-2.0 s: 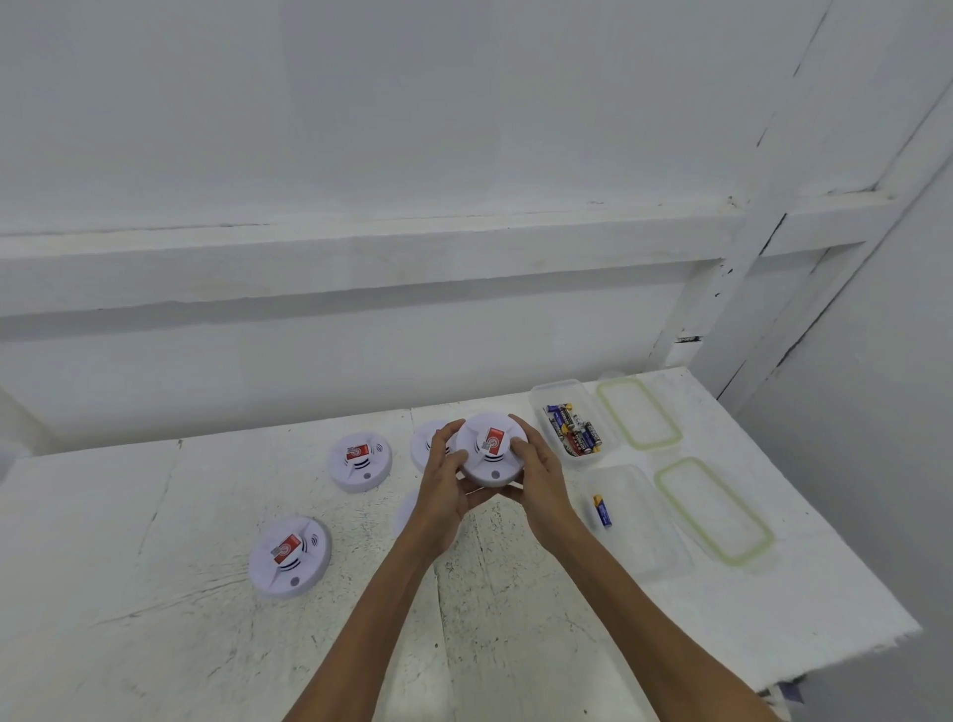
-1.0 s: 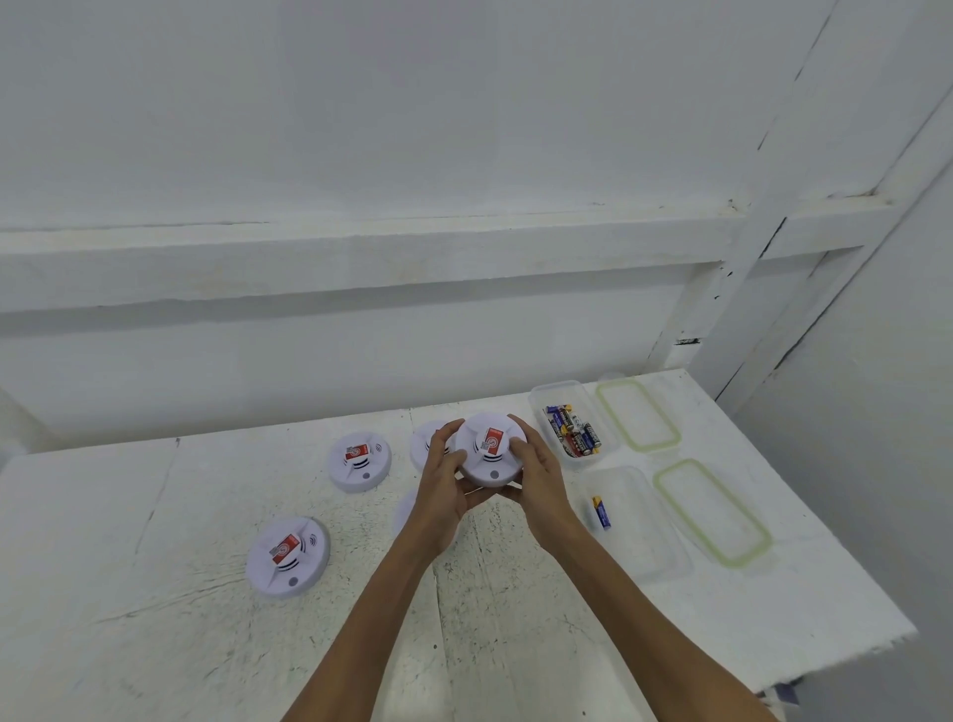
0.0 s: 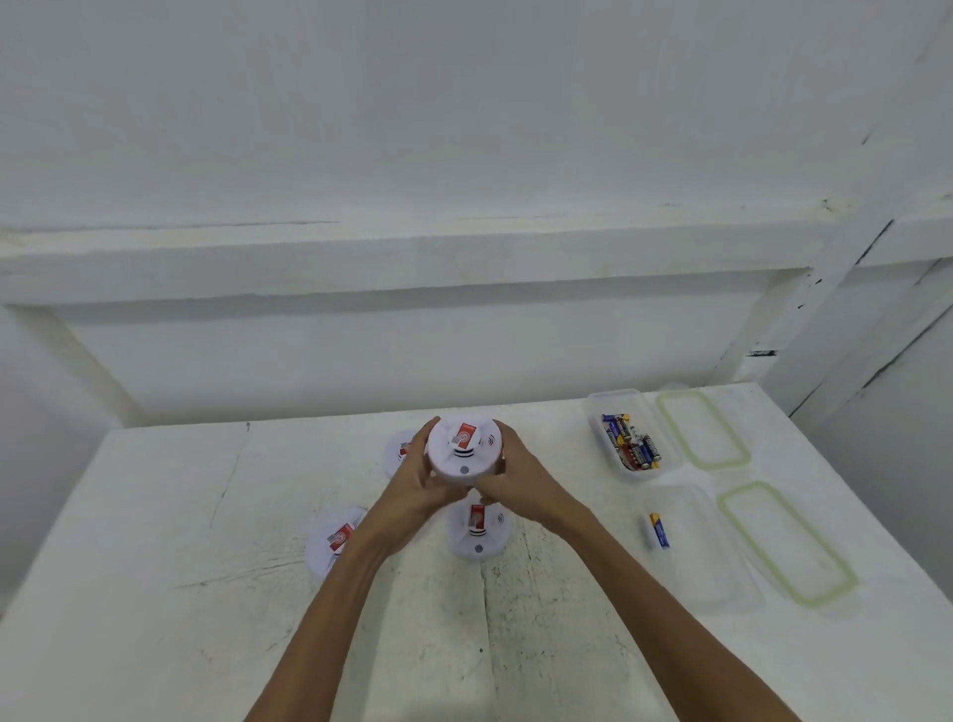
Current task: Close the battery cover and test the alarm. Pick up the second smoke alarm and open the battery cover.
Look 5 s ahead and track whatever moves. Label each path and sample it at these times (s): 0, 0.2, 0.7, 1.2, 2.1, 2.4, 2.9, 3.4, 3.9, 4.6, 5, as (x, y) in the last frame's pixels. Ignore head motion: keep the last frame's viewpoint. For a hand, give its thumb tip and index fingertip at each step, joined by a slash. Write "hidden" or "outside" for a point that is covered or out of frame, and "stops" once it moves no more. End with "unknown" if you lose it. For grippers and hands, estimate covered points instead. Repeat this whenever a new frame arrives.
white round smoke alarm: (463, 445) (410, 437) (307, 450) (293, 477) (301, 475) stops
white round smoke alarm: (404, 451) (404, 451) (404, 451) (404, 451) (406, 453) (424, 431) (504, 417) (528, 428) (525, 441) (535, 445) (534, 444)
white plastic battery cover: hidden hidden hidden hidden hidden hidden (504, 422) (529, 425) (527, 438) (538, 442) (536, 440)
left hand: (474, 481)/(454, 424) (418, 481)/(398, 418) (324, 487)/(291, 441) (316, 508)/(279, 491) (406, 483)/(383, 429) (422, 456)/(395, 409) (473, 403)/(490, 399) (496, 405)/(537, 418) (484, 420)/(527, 422) (504, 426)/(541, 428) (497, 420)/(535, 426)
right hand: (469, 472)/(471, 431) (421, 475)/(432, 424) (323, 484)/(334, 437) (333, 481)/(322, 452) (411, 485)/(419, 424) (416, 461)/(449, 403) (533, 402)/(529, 430) (563, 419)/(549, 433) (544, 440)/(562, 421) (519, 456)/(558, 419) (523, 452)/(568, 410)

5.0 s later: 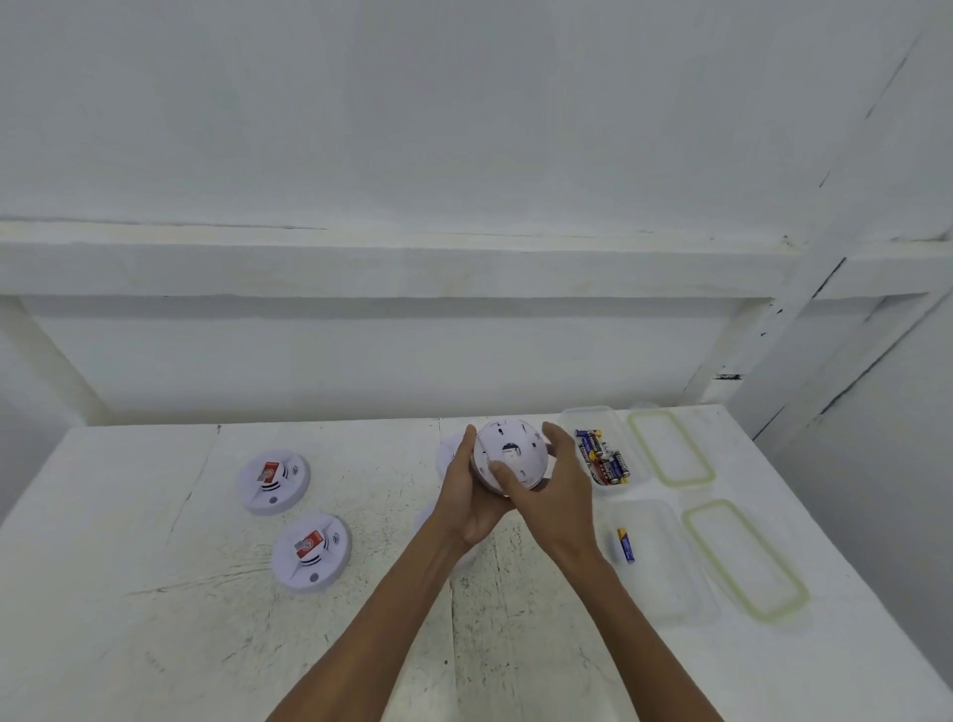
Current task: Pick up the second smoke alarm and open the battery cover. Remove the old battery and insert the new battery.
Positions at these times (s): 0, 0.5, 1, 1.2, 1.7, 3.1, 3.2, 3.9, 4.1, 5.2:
white round smoke alarm: (509, 456) (502, 458) (502, 461) (495, 464) (476, 486) (515, 511) (517, 512) (524, 519) (525, 512) (533, 512)
white plastic battery cover: (511, 451) (505, 453) (512, 454) (515, 451) (554, 476) hidden hidden hidden hidden hidden
black AA battery: hidden hidden hidden hidden (474, 475) (541, 508) (542, 506) hidden hidden (637, 536)
black AA battery: hidden hidden hidden hidden (475, 465) (531, 502) (531, 500) (531, 529) (533, 521) (545, 511)
left hand: (474, 431)/(511, 438) (470, 435)/(507, 437) (471, 441)/(508, 444) (466, 441)/(502, 441) (464, 483)/(486, 471) (519, 499)/(524, 488) (519, 501)/(524, 491) (523, 504)/(532, 498) (526, 497)/(534, 491) (537, 503)/(542, 493)
right hand: (498, 463)/(543, 423) (496, 479)/(531, 446) (499, 476)/(525, 454) (540, 447)/(528, 460) (570, 495)/(564, 489) (536, 505)/(543, 497) (536, 501)/(545, 499) (541, 497)/(558, 503) (542, 488)/(558, 485) (647, 540)/(642, 541)

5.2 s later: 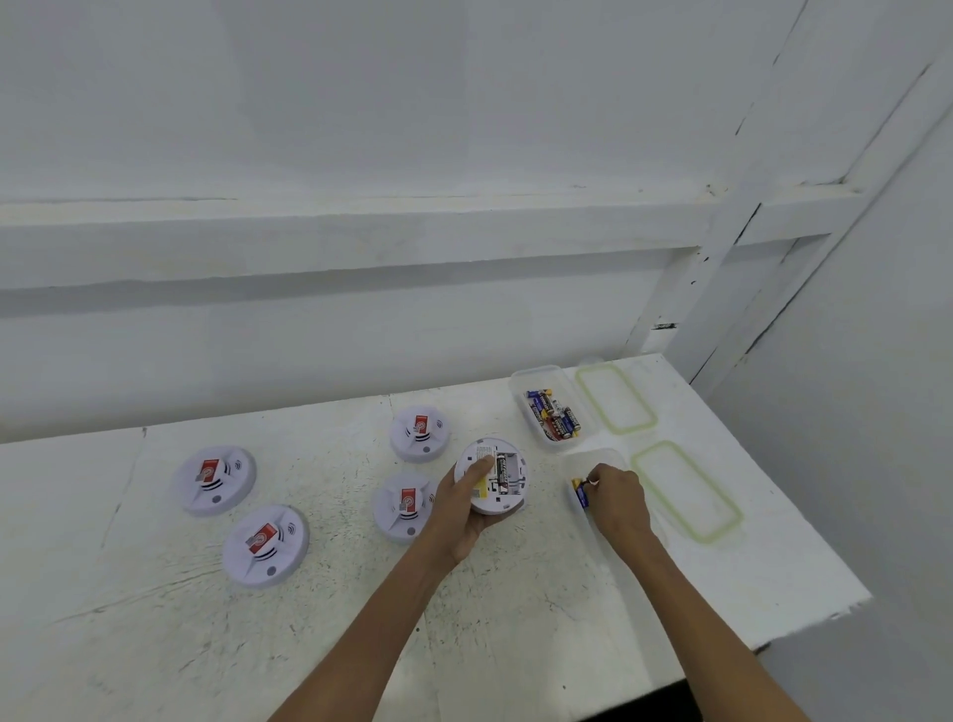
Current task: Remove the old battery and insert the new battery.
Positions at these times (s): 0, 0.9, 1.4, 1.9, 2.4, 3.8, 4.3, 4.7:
white round smoke alarm: (490, 475) (493, 471) (482, 469) (481, 474) (492, 476) (480, 472) (465, 458) (462, 455)
black AA battery: (502, 472) (503, 470) (515, 462) (528, 453) (541, 445) hidden hidden hidden
left hand: (493, 465)/(497, 455) (494, 459)/(500, 452) (482, 455)/(494, 447) (479, 459)/(488, 452) (492, 464)/(500, 459) (480, 461)/(486, 453) (463, 448)/(467, 437) (462, 445)/(466, 434)
right hand: (600, 486)/(595, 488) (511, 479)/(508, 456) (493, 488)/(493, 462) (499, 486)/(483, 469) (552, 437)/(545, 430) (601, 454)/(597, 457) (560, 423)/(568, 414) (555, 423)/(565, 412)

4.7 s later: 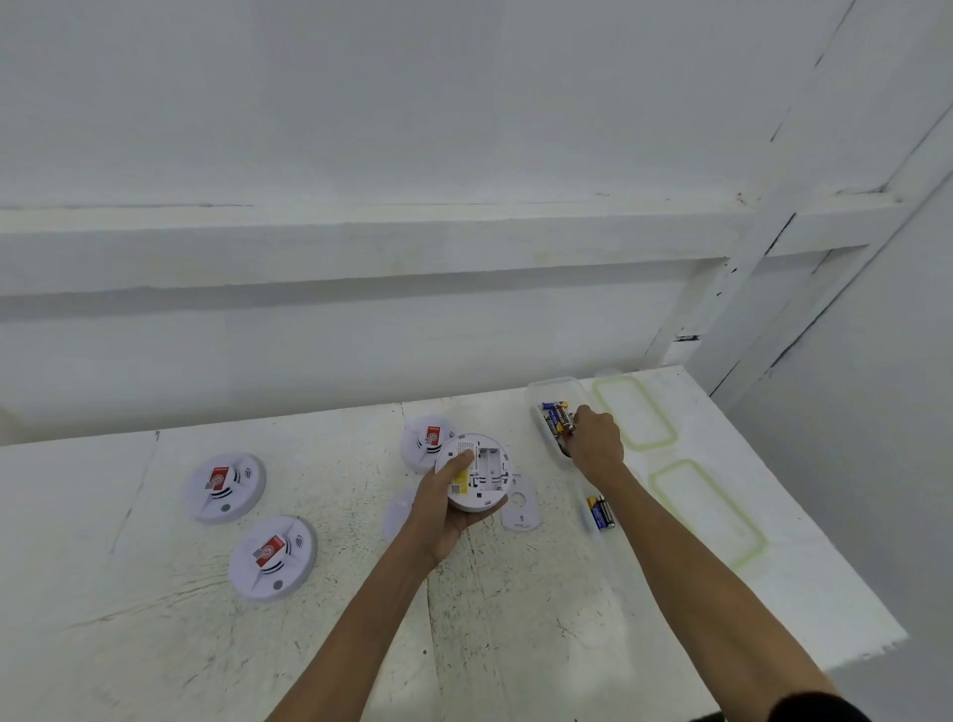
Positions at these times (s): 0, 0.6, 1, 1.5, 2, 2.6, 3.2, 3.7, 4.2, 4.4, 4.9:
white round smoke alarm: (475, 472) (488, 474) (495, 478) (491, 483) (485, 476) (480, 481) (483, 477) (486, 467) (481, 471) stops
dark AA battery: (570, 427) (571, 424) (531, 448) (510, 472) (506, 472) (501, 476) (504, 470) (507, 459) (502, 465) stops
dark AA battery: hidden hidden hidden hidden hidden hidden (574, 412) (536, 433) (490, 465) stops
left hand: (475, 461)/(479, 450) (490, 463)/(495, 456) (497, 464)/(501, 456) (492, 469)/(497, 461) (484, 466)/(488, 457) (479, 469)/(481, 460) (483, 465)/(486, 457) (483, 455)/(491, 450) (477, 459)/(486, 456) stops
right hand: (571, 438)/(582, 426) (548, 429)/(561, 419) (517, 450)/(528, 446) (500, 489)/(504, 473) (586, 431)/(582, 417) (574, 436)/(579, 424) (572, 417)/(576, 413) (517, 437)/(525, 436) (491, 486)/(495, 454) (484, 479)/(510, 426) (481, 482)/(491, 457)

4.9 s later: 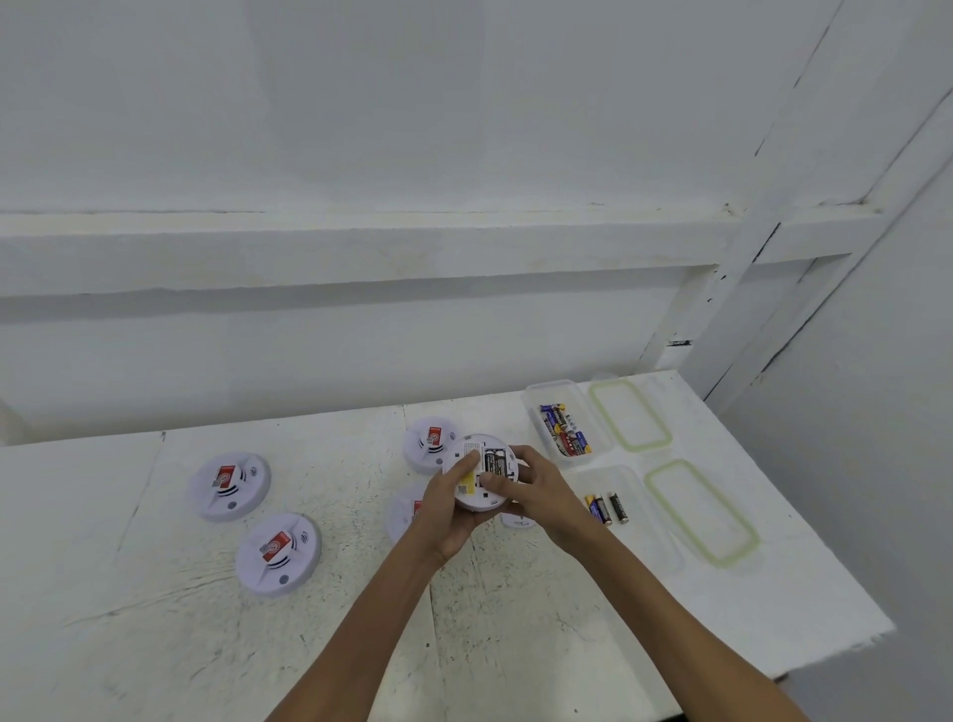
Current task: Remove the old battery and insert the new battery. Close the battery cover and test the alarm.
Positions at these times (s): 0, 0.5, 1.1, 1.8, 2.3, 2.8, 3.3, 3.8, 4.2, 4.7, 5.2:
white round smoke alarm: (482, 470) (471, 469) (459, 453) (443, 448) (446, 455) (457, 457) (458, 457) (459, 458) (459, 456) (479, 448) (483, 453)
white plastic battery cover: (517, 521) (517, 521) (512, 489) (514, 485) (484, 437) (465, 450) (463, 450) (464, 452) (464, 450) (480, 445) (485, 450)
dark AA battery: (502, 462) (492, 460) (480, 449) (464, 448) (465, 462) hidden hidden hidden hidden hidden hidden
dark AA battery: (490, 462) (482, 458) (470, 446) (453, 447) (457, 457) hidden hidden hidden hidden hidden hidden
left hand: (480, 459)/(482, 451) (486, 465)/(485, 452) (477, 464)/(472, 447) (408, 432)/(441, 434) (416, 439)/(454, 438) (427, 436)/(462, 436) (425, 433)/(463, 437) (432, 434)/(468, 438) (456, 450)/(464, 440) (465, 446)/(464, 415) (469, 446)/(467, 418)
right hand: (482, 477)/(492, 454) (489, 463)/(483, 452) (512, 493)/(515, 470) (495, 496)/(528, 492) (479, 460)/(493, 423) (465, 471)/(474, 417) (467, 469)/(472, 420) (466, 475)/(474, 426) (465, 466)/(478, 427) (504, 422)/(474, 439) (503, 442)/(484, 442)

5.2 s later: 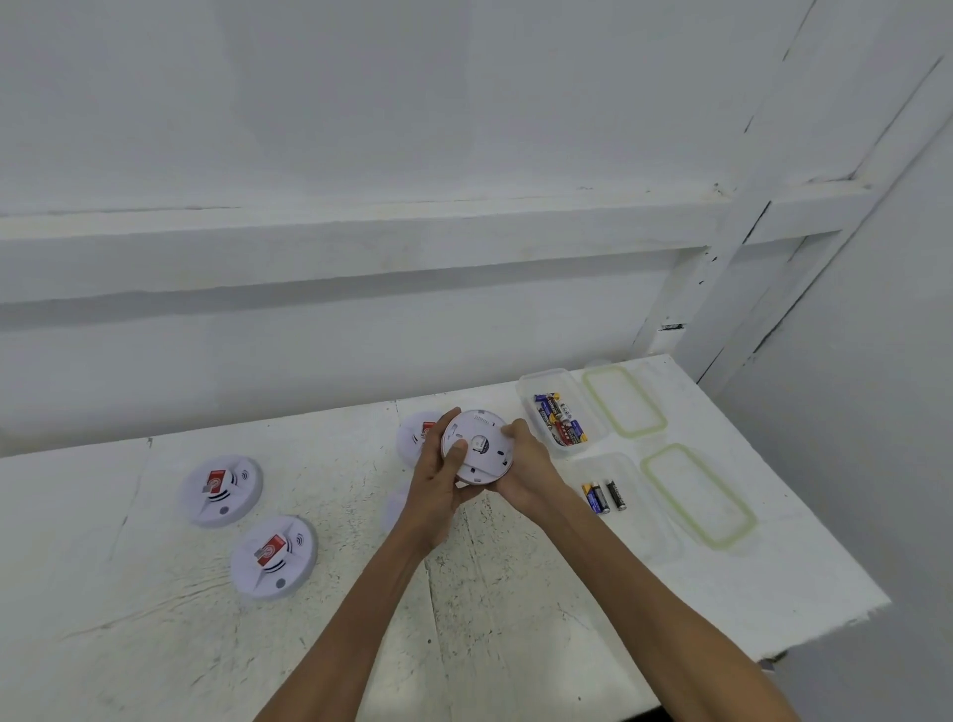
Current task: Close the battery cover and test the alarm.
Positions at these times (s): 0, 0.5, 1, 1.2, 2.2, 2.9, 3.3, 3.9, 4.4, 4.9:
white round smoke alarm: (478, 447) (480, 446) (485, 448) (485, 446) (496, 420) (494, 423) (489, 426) stops
left hand: (463, 440)/(461, 412) (462, 434)/(465, 412) (463, 448)/(466, 417) (465, 445)/(469, 420) (477, 441)/(474, 424) (491, 443)/(470, 407) (491, 447)/(465, 409) (496, 451)/(465, 405) (494, 446)/(464, 403) (489, 438)/(468, 401)
right hand: (498, 435)/(479, 435) (505, 435)/(482, 435) (510, 436)/(489, 433) (489, 446)/(504, 411) (522, 418)/(511, 407) (514, 421)/(516, 406) (510, 406)/(511, 402) (510, 420)/(493, 418) stops

